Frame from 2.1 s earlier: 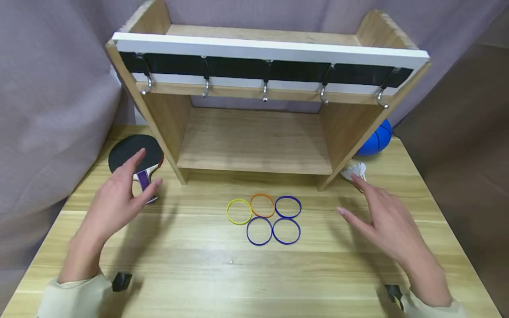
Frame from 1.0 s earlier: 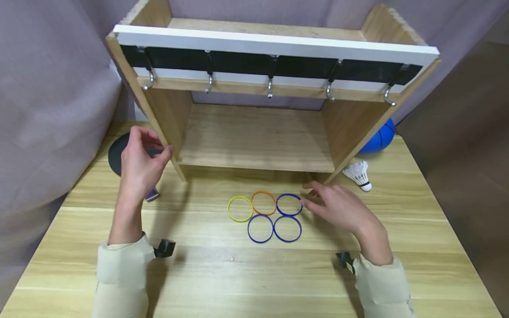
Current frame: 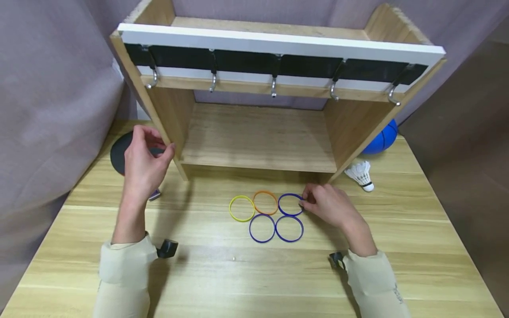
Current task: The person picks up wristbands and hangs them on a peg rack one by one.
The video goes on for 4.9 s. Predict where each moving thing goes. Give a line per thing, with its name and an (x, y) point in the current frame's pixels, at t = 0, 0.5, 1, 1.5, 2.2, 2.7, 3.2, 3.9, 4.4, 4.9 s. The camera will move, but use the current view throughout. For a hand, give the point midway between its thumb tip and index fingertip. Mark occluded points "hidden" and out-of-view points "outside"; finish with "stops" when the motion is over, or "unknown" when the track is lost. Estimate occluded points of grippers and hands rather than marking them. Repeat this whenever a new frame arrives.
blue wristband: (291, 204) (291, 204) (296, 202) (295, 203) (243, 187) (158, 136) (151, 105) (157, 105) stops
right hand: (310, 201) (312, 201) (314, 193) (311, 193) (262, 178) (192, 122) (182, 93) (236, 123) (290, 184) (284, 196)

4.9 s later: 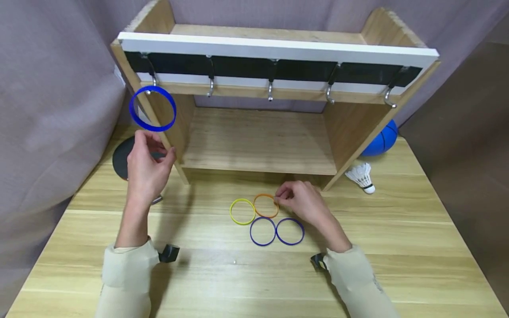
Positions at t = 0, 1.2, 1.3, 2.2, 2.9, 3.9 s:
orange wristband: (266, 206) (260, 200) (250, 193) (211, 112) stops
right hand: (284, 199) (272, 188) (263, 183) (242, 101) (255, 115) (306, 215)

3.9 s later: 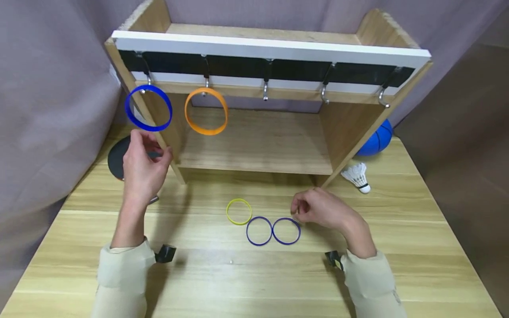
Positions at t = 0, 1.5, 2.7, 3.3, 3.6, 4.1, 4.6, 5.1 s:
blue wristband: (286, 231) (287, 218) (259, 111) (260, 115) (265, 115) stops
right hand: (302, 215) (300, 209) (297, 106) (295, 107) (304, 113) (296, 164) (281, 201) (278, 222)

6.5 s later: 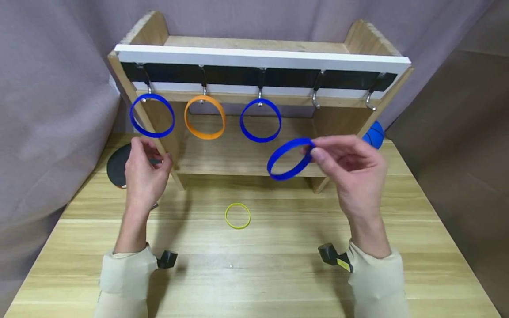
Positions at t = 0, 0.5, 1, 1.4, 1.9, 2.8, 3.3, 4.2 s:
blue wristband: (291, 159) (307, 118) stops
yellow wristband: (238, 216) (238, 216) (238, 216) (238, 216) (238, 216) (249, 215) (320, 165) (360, 122)
right hand: (324, 149) (344, 116) (342, 122) (283, 177) (255, 211) (262, 205) (346, 153) (393, 124)

